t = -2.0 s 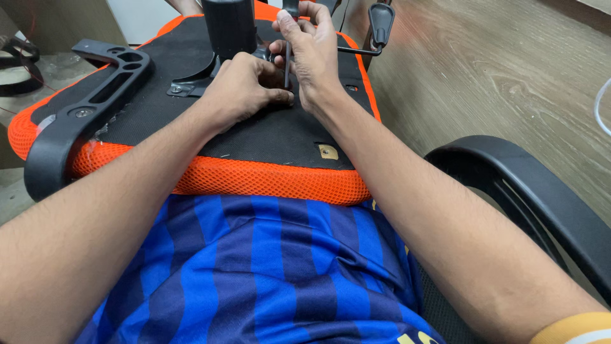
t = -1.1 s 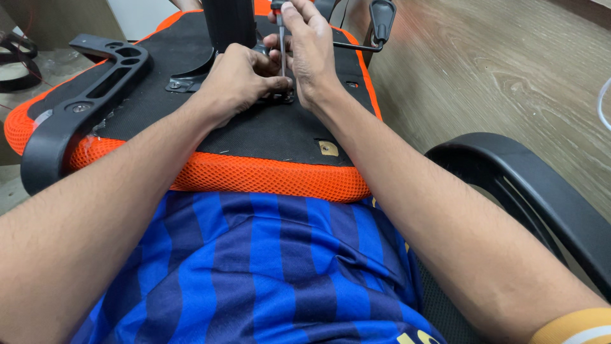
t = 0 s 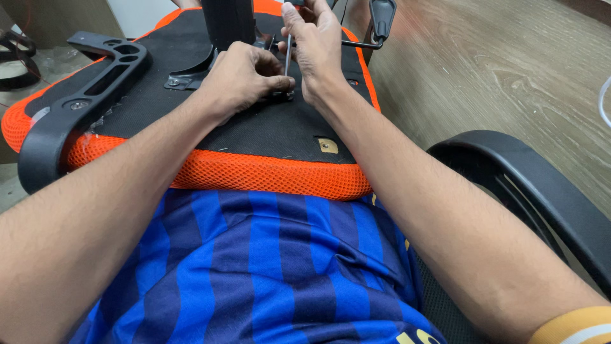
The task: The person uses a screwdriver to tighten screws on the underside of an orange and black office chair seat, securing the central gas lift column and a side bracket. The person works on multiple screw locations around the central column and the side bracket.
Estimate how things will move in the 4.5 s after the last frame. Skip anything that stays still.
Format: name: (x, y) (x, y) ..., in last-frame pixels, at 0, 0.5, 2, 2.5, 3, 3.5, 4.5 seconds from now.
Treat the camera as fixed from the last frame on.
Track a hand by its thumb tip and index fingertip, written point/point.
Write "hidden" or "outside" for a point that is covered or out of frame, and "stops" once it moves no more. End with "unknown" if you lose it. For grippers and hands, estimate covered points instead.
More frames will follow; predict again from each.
left hand: (287, 86)/(278, 81) (290, 90)/(283, 81) (287, 75)/(283, 73) (288, 80)/(282, 76) (289, 79)/(282, 76) (291, 76)/(283, 67) (293, 74)/(291, 68)
right hand: (287, 8)/(288, 2) (288, 1)/outside (288, 7)/(290, 5) (291, 0)/(289, 4) (281, 10)/outside (274, 15)/outside (293, 22)/(281, 31)

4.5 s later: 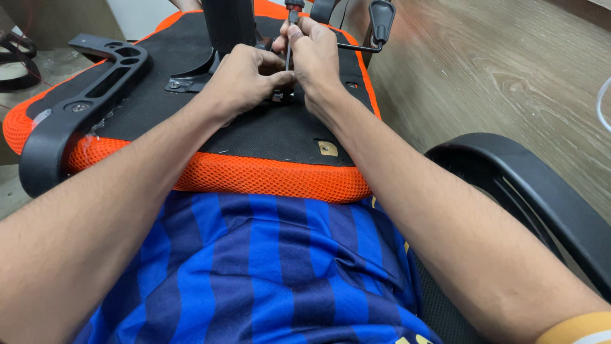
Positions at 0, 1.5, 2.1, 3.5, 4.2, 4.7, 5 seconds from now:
red and black screwdriver: (294, 13) (307, 10) (295, 6) (266, 21) (258, 31) (262, 25) (264, 30)
small metal screw: (287, 95) hidden (285, 94) (252, 29) (248, 39) (239, 24) (258, 39)
left hand: (293, 77)/(291, 71) (293, 89)/(287, 81) (288, 104)/(289, 87) (243, 35)/(247, 29) (245, 36)/(246, 30) (229, 12)/(241, 34) (250, 29)/(259, 38)
right hand: (293, 26)/(282, 34) (299, 17)/(291, 23) (296, 19)/(287, 19) (253, 40)/(259, 30) (250, 47)/(256, 40) (261, 37)/(259, 27) (264, 47)/(262, 32)

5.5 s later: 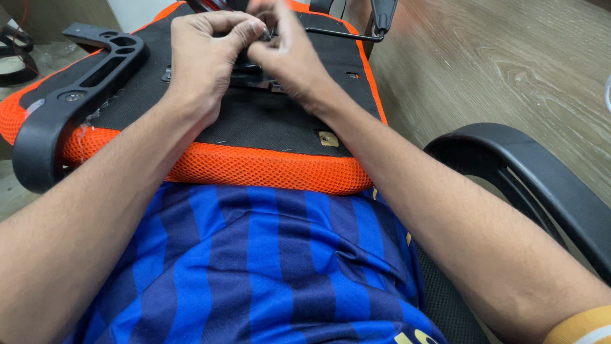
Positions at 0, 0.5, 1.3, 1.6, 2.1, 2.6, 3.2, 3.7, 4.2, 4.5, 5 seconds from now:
red and black screwdriver: (218, 8) (226, 47) (255, 48) stops
small metal screw: (264, 33) (287, 71) (323, 131) (321, 130) hidden hidden (321, 127) stops
left hand: (259, 26)/(262, 24) outside (272, 48)/outside (276, 47)/(276, 6) (277, 45)/(277, 13) (277, 45)/(278, 16) (278, 44)/(278, 19) (276, 43)/(277, 22) stops
right hand: (255, 51)/(251, 20) (268, 17)/(260, 8) (324, 123)/(316, 114) (324, 135)/(318, 126) (316, 138)/(327, 127) (303, 140)/(345, 128) (311, 145)/(334, 130) (319, 150)/(331, 126) (319, 138)/(311, 124) (313, 142)/(337, 128) (311, 145)/(334, 130)

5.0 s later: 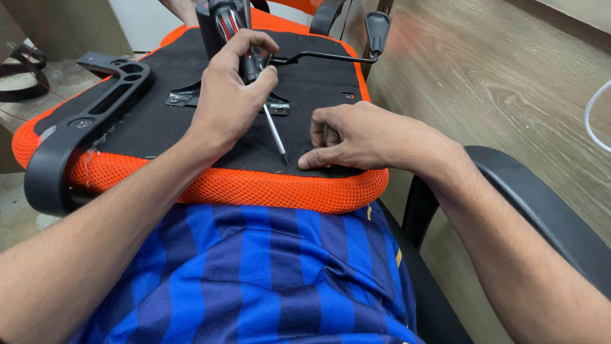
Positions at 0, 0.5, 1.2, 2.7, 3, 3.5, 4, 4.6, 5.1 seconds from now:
right hand: (306, 165)/(329, 151) (316, 164)/(325, 138) (310, 161)/(324, 149) (314, 161)/(308, 155) (314, 163)/(306, 148) (318, 160)/(308, 153) (311, 163)/(325, 153) (319, 163)/(310, 156) (319, 164)/(312, 154)

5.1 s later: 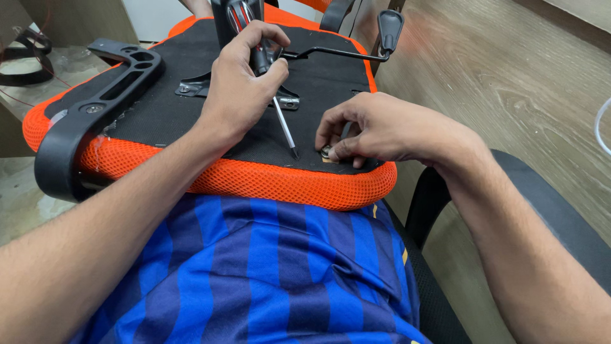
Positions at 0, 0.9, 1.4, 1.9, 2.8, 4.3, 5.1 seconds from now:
right hand: (329, 161)/(321, 150) (323, 158)/(337, 151) (324, 155)/(308, 137) (322, 157)/(327, 150) (325, 156)/(341, 145) (335, 152)/(321, 145) (332, 154)/(318, 143)

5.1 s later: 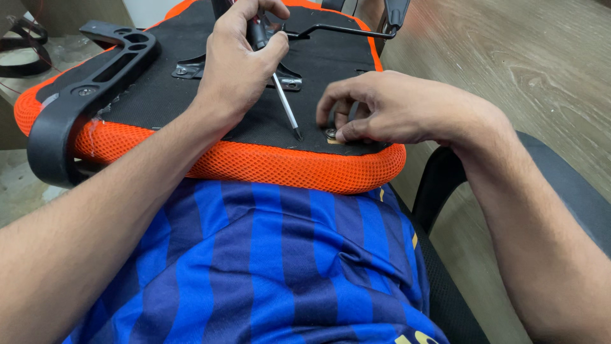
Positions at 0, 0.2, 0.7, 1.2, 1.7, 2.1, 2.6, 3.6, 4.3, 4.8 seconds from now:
red and black screwdriver: (262, 48) (261, 47) (259, 47) (256, 47) (258, 42) (295, 34) (345, 25) (332, 39) (348, 38) (355, 40)
left hand: (282, 38)/(285, 20) (282, 40)/(284, 19) (281, 37)/(282, 19) (280, 37)/(280, 19) (282, 8)/(281, 7) (282, 7)/outside (320, 110)/(327, 108) (336, 131)/(323, 124) (332, 134)/(322, 123) (335, 128)/(335, 120)
right hand: (336, 137)/(321, 125) (327, 136)/(340, 128) (334, 133)/(328, 118) (342, 118)/(327, 112) (285, 87)/(282, 69) (288, 54)/(279, 30) (335, 44)/(328, 17) (323, 65)/(326, 17) (350, 48)/(328, 27) (340, 52)/(349, 14)

